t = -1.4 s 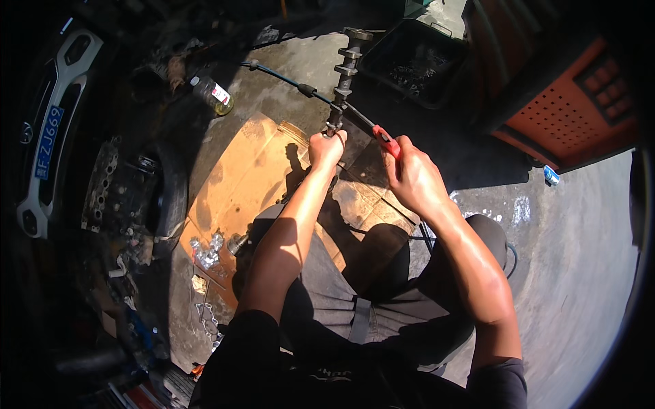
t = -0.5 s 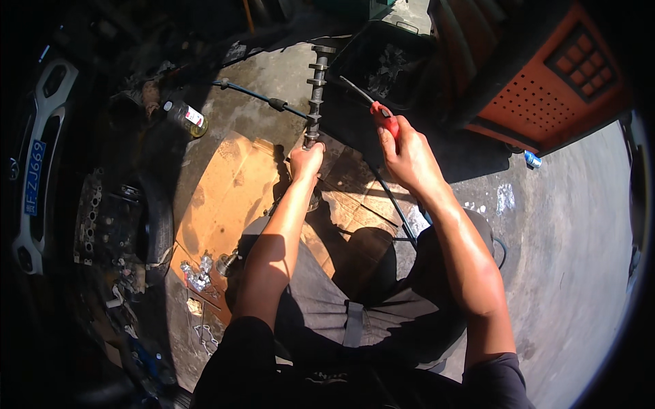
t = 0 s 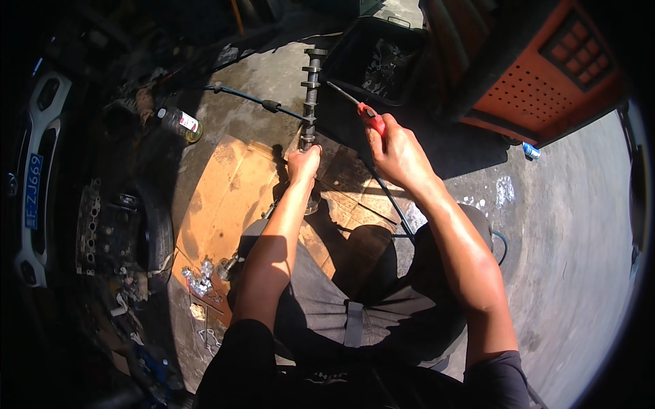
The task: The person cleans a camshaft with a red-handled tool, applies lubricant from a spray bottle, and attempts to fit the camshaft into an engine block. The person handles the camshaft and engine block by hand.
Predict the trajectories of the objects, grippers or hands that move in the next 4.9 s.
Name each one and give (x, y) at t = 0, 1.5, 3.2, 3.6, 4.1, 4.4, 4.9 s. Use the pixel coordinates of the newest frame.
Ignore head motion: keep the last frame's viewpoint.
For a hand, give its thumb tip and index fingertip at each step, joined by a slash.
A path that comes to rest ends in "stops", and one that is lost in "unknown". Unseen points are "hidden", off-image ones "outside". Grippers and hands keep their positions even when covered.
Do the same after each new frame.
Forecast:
steel camshaft with gear: (308, 131) (218, 167) (234, 209) stops
steel camshaft with gear: (228, 267) (228, 267) (290, 162) (301, 160) (299, 158) (292, 160) (299, 162)
red-handled air blow gun: (372, 119) (366, 223) (349, 163) (335, 159) (325, 159) (327, 155) (323, 153)
left hand: (317, 149)/(314, 157) (237, 172)/(234, 178) (281, 132)/(282, 140) (288, 143)/(295, 137) (292, 115)/(293, 127) (297, 112)/(293, 120) (288, 112)/(283, 118)
right hand: (370, 130)/(381, 132) (369, 227)/(370, 210) (349, 172)/(360, 173) (335, 169)/(347, 166) (326, 171)/(338, 168) (328, 166)/(341, 164) (324, 163)/(336, 161)

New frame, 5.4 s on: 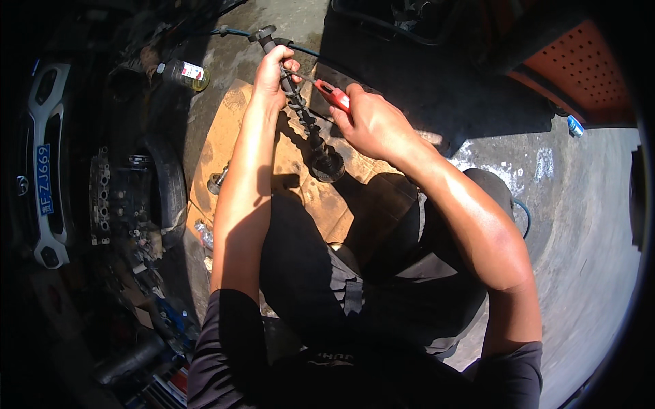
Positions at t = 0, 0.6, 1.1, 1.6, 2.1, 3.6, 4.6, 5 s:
red-handled air blow gun: (334, 96) (329, 93) (329, 92) (330, 92) (331, 92) (333, 115) (328, 116) (328, 116)
left hand: (291, 49)/(286, 55) (289, 49)/(284, 56) (287, 49)/(283, 56) (289, 50)/(287, 58) (288, 50)/(289, 58) (281, 59)/(280, 74) stops
right hand: (338, 109)/(354, 107) (334, 107)/(350, 105) (333, 107)/(351, 104) (335, 106)/(352, 105) (336, 108)/(352, 106) (333, 129)/(345, 123) stops

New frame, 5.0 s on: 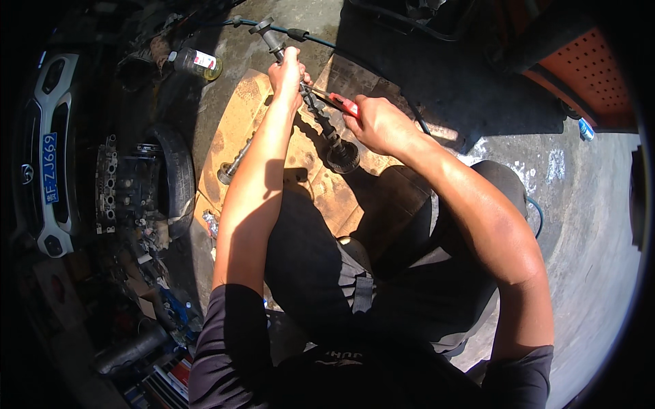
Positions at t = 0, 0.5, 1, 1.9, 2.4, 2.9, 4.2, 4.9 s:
steel camshaft with gear: (308, 98) (308, 97) (303, 100) (300, 102) (298, 101) (289, 103) (290, 104) (313, 108)
red-handled air blow gun: (346, 105) (352, 100) (357, 124) (351, 125) (347, 126) (357, 144) (359, 145) (371, 159)
left hand: (296, 49)/(298, 62) (295, 48)/(295, 61) (286, 53)/(286, 65) (281, 55)/(281, 68) (279, 55)/(279, 68) (264, 63)/(266, 75) (264, 66)/(266, 76) (288, 46)/(289, 58)
right hand: (348, 118)/(360, 114) (354, 115)/(367, 112) (360, 137)/(372, 138) (354, 136)/(364, 135) (352, 137)/(363, 137) (358, 152)/(374, 154) (362, 153)/(377, 158) (377, 169)/(389, 166)

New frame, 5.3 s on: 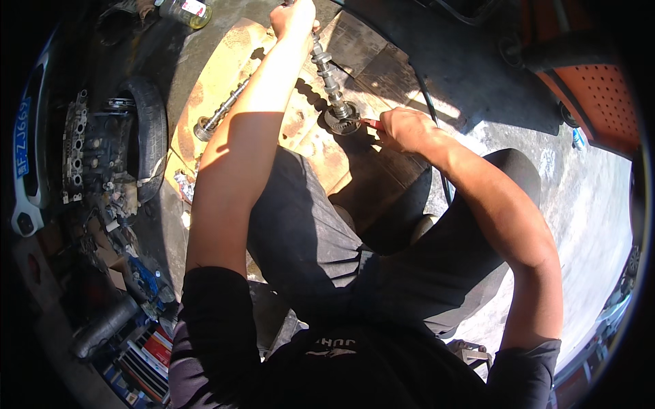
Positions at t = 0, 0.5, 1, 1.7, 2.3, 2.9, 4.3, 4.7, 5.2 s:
steel camshaft with gear: (320, 59) (329, 63) (349, 79) (350, 79) (329, 60) (328, 63) (320, 55) stops
red-handled air blow gun: (375, 124) (386, 122) (381, 129) (378, 131) (382, 132) (390, 127) (401, 116) (400, 120) (390, 120)
left hand: outside outside/(323, 4) (366, 13)/(360, 27) (367, 5)/(357, 17) outside outside outside/(308, 1) outside outside/(308, 5)
right hand: (380, 134)/(388, 131) (392, 132)/(402, 131) (386, 138)/(398, 135) (383, 138)/(396, 135) (392, 137)/(401, 136) (396, 127)/(413, 131) (406, 124)/(419, 127) (404, 129)/(418, 129) (392, 128)/(405, 129)

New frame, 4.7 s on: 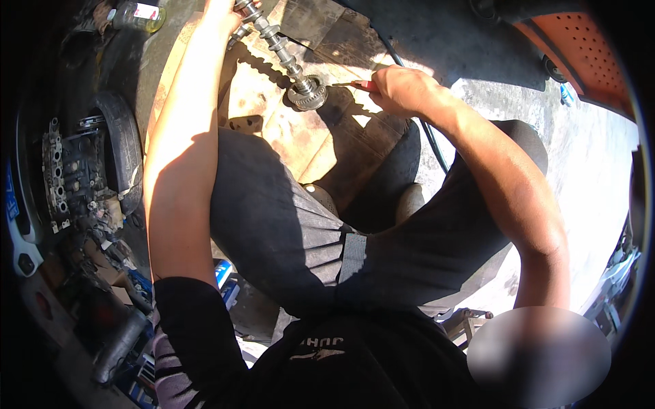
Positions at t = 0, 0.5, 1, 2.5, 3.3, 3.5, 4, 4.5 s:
steel camshaft with gear: (268, 35) (266, 36) (257, 42) (249, 53) (258, 58) (255, 55) (258, 53) (267, 51)
red-handled air blow gun: (364, 86) (353, 88) (351, 89) (330, 88) (321, 90) (314, 87) (306, 97) (316, 94)
left hand: outside outside outside outside outside outside outside (277, 0)/outside
right hand: (370, 95)/(386, 94) (357, 96)/(372, 95) (356, 99)/(372, 98) (336, 101)/(349, 95) (325, 97)/(341, 93) (322, 96)/(337, 95) (318, 98)/(323, 95) (335, 95)/(346, 89)

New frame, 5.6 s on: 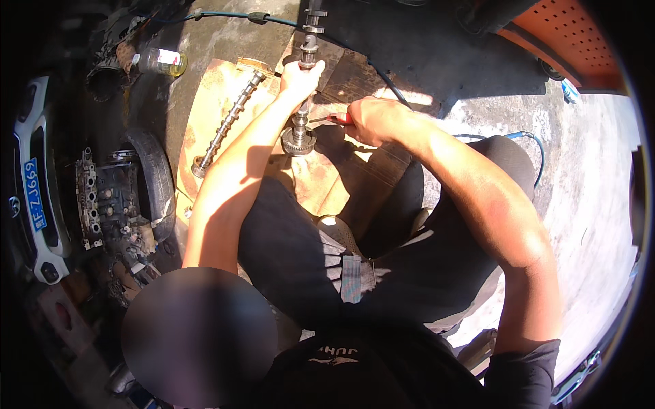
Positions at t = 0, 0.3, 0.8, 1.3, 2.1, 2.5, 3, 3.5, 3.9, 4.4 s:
steel camshaft with gear: (307, 61) (271, 31) (206, 38) (199, 43) (207, 51) (208, 50) (214, 50) (211, 51) (219, 50) (218, 52)
red-handled air blow gun: (342, 120) (358, 103) (352, 97) (335, 93) (337, 93) (336, 89) (339, 86) (337, 89) (344, 84) (344, 81)
left hand: (324, 67)/(317, 75) (298, 20)/(293, 35) (213, 9)/(214, 20) (202, 17)/(204, 27) (206, 27)/(204, 35) (207, 29)/(206, 32) (204, 29)/(202, 37) (207, 29)/(205, 37) (216, 35)/(218, 40) (219, 39)/(220, 41)
right hand: (351, 132)/(367, 131) (366, 117)/(380, 117) (356, 111)/(368, 103) (343, 101)/(356, 99) (342, 102)/(353, 97) (343, 98)/(352, 90) (346, 94)/(358, 93) (347, 96)/(358, 96) (357, 87)/(364, 92) (357, 83)/(364, 83)

